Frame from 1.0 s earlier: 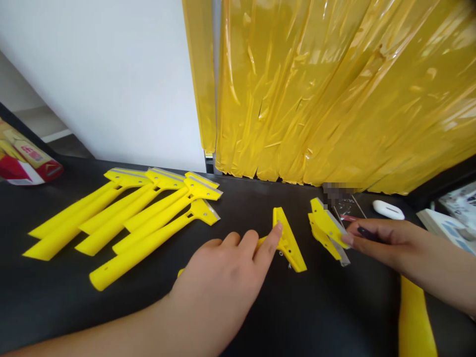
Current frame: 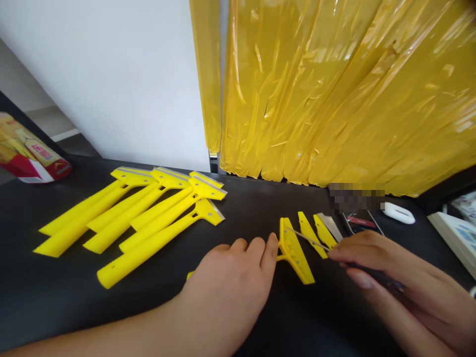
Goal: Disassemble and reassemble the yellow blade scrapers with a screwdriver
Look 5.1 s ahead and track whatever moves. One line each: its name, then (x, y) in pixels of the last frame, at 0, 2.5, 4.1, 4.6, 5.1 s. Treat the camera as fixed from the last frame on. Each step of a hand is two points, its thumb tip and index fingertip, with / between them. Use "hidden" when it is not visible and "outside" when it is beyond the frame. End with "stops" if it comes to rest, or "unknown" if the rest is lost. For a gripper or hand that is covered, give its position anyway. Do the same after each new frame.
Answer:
yellow blade scraper: (280, 258) (404, 345) stops
yellow blade scraper: (160, 240) (170, 228) (237, 293) (236, 288) (236, 287)
small red and black screwdriver: (353, 263) hidden hidden (353, 247) (336, 244)
yellow clamp plate: (210, 211) (227, 221) (275, 232) (276, 232) (272, 229)
metal scraper blade: (217, 209) (233, 220) (279, 223) (280, 222) (276, 221)
left hand: (244, 270)/(272, 238) (215, 224)/(224, 214) (275, 246)/(266, 263) (275, 247)/(262, 259) (271, 242)/(261, 260)

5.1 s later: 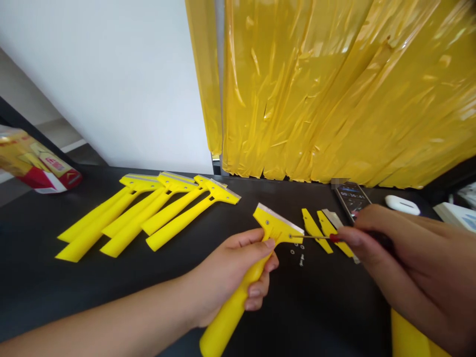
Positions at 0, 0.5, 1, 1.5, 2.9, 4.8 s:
small red and black screwdriver: (341, 238) (340, 228) (341, 232) (340, 226) (342, 222) hidden
yellow clamp plate: (277, 226) (278, 226) (279, 227) (282, 221) (287, 231) (292, 239)
metal scraper blade: (281, 218) (282, 217) (281, 218) (285, 214) (292, 224) (297, 232)
left hand: (278, 239)/(269, 256) (278, 239)/(269, 253) (280, 241)/(269, 250) (284, 251)/(276, 242) (286, 255)/(281, 249) (291, 263)/(293, 257)
right hand: (342, 241)/(357, 250) (336, 228)/(329, 217) (337, 228)/(331, 212) (342, 217)/(334, 208) (345, 221)/(336, 215) unknown

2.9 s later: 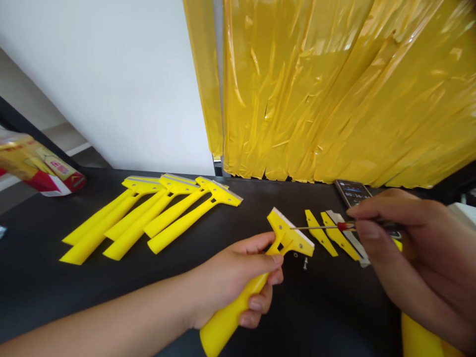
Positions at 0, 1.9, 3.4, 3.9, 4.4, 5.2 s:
yellow blade scraper: (252, 287) (254, 289) (254, 289) (253, 288) (270, 249) (266, 241)
small red and black screwdriver: (347, 226) hidden hidden hidden (329, 246) (355, 225)
yellow clamp plate: (290, 234) (294, 242) (294, 242) (292, 238) (293, 239) (316, 225)
metal scraper blade: (295, 227) (300, 236) (300, 235) (297, 231) (298, 233) (326, 216)
left hand: (288, 259)/(284, 252) (294, 268)/(297, 261) (292, 269)/(293, 262) (290, 258)/(291, 258) (264, 259)/(274, 232) (255, 251)/(263, 227)

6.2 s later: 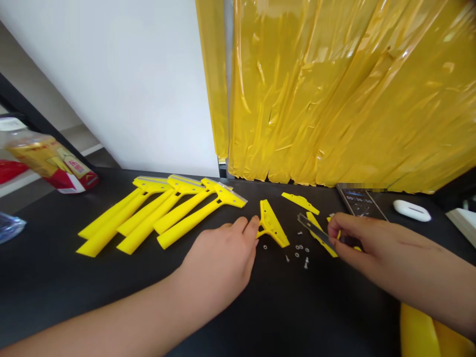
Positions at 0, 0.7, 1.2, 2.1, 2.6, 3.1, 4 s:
yellow blade scraper: (260, 233) (258, 229) (252, 215) (248, 219) stops
small red and black screwdriver: (350, 240) (330, 256) (316, 253) (298, 248) hidden hidden hidden
metal scraper blade: (316, 231) (309, 253) (296, 249) (281, 245) hidden hidden hidden
small screws and nuts: (300, 252) (300, 252) (286, 250) (271, 244) stops
left hand: (251, 240)/(258, 220) (250, 235)/(255, 216) (243, 223)/(248, 203) (238, 227)/(244, 204) (238, 225)/(244, 203) (240, 228)/(245, 206) (241, 228)/(245, 207)
right hand: (332, 240)/(333, 243) (314, 255)/(325, 270) (300, 255)/(312, 270) (286, 248)/(293, 263) unknown

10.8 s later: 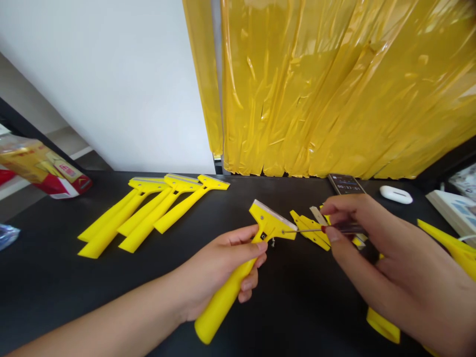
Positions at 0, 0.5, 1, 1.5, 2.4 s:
small red and black screwdriver: (329, 230) (327, 229) (328, 230) (318, 230) (310, 219)
left hand: (271, 245)/(265, 248) (267, 243)/(266, 243) (269, 246)/(268, 246) (275, 251)/(274, 254) (275, 251)/(273, 255)
right hand: (329, 229)/(324, 219) (327, 234)/(321, 222) (332, 233)/(325, 219) (319, 238)/(313, 228) (316, 220)/(303, 207)

